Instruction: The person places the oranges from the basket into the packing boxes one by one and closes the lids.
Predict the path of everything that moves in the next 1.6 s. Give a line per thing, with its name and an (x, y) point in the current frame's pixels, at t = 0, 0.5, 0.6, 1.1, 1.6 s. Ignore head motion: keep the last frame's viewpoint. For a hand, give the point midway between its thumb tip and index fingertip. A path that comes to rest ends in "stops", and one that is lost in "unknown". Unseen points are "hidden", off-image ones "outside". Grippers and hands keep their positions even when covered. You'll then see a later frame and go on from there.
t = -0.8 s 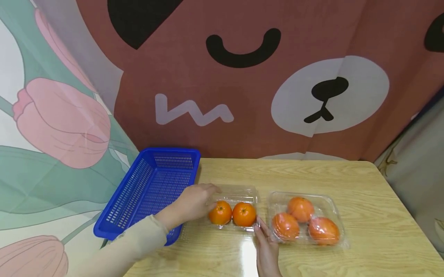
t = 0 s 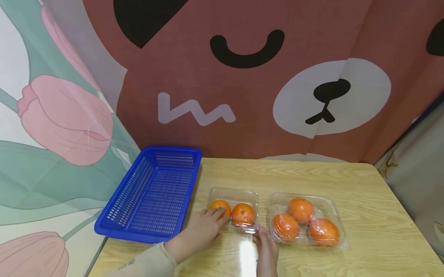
left hand: (228, 225) (226, 226) (221, 230) (211, 229) (215, 228)

